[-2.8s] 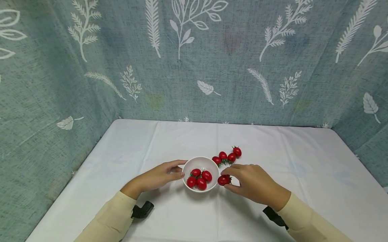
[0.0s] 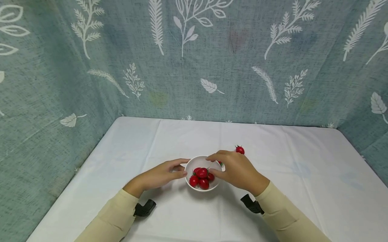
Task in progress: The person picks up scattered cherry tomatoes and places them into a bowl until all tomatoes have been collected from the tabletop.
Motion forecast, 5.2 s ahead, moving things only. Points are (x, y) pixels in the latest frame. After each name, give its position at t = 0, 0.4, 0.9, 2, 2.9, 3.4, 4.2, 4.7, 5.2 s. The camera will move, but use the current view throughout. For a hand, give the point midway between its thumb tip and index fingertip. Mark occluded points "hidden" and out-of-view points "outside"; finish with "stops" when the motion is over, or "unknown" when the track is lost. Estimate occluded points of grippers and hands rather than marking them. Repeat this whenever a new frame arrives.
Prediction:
red cherry tomato: (219, 159) (219, 159) (219, 159) (222, 162) (223, 161) (224, 157) (217, 161) (213, 166) (211, 168)
right hand: (201, 166) (208, 158) (212, 157) (213, 165) (214, 164) (216, 159) (209, 164) (205, 168) (204, 170)

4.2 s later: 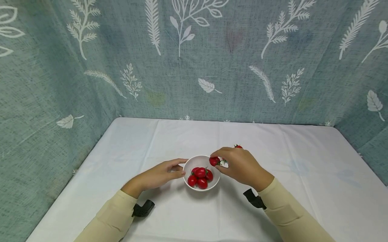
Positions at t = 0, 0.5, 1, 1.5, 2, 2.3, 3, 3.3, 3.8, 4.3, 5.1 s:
red cherry tomato: (215, 161) (211, 165) stops
right hand: (206, 164) (203, 168) (202, 169) (202, 170) (205, 164) (209, 161) (215, 158) stops

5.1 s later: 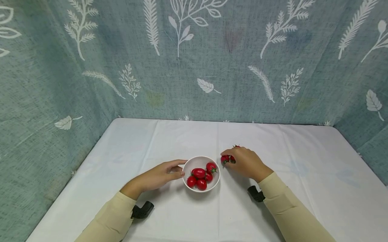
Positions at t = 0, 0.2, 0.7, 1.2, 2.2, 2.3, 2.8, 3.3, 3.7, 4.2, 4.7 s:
red cherry tomato: (225, 159) (225, 158) (223, 156) (218, 158) (210, 170) (210, 172) (210, 174) (211, 174) (211, 174) (213, 174) (212, 180)
right hand: (217, 161) (217, 160) (214, 158) (210, 159) (202, 173) (202, 174) (202, 178) (203, 176) (203, 176) (204, 169) (213, 159)

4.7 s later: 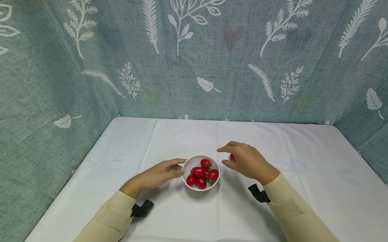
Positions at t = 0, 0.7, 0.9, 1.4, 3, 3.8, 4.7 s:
red cherry tomato: (233, 157) (233, 157) (233, 157) (234, 155) (232, 159) (228, 158) (219, 159)
right hand: (213, 158) (224, 155) (225, 155) (227, 156) (222, 162) (218, 162) (209, 162)

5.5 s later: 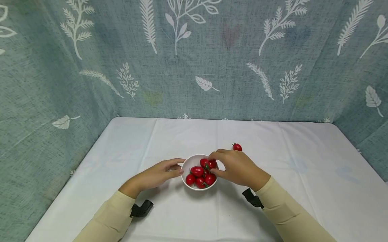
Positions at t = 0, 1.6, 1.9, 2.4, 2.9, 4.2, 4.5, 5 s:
right hand: (202, 166) (211, 159) (217, 154) (224, 149) (228, 149) (228, 152) (228, 152) (224, 150)

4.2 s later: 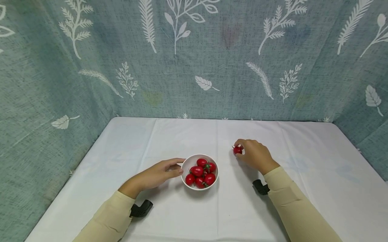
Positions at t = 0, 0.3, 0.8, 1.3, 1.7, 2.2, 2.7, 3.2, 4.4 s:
red cherry tomato: (238, 151) (237, 150) (233, 148) (224, 150) (217, 154) (211, 160) (204, 169) (201, 174) (201, 180)
right hand: (228, 151) (228, 151) (223, 150) (215, 151) (209, 156) (202, 161) (196, 170) (193, 175) (191, 183)

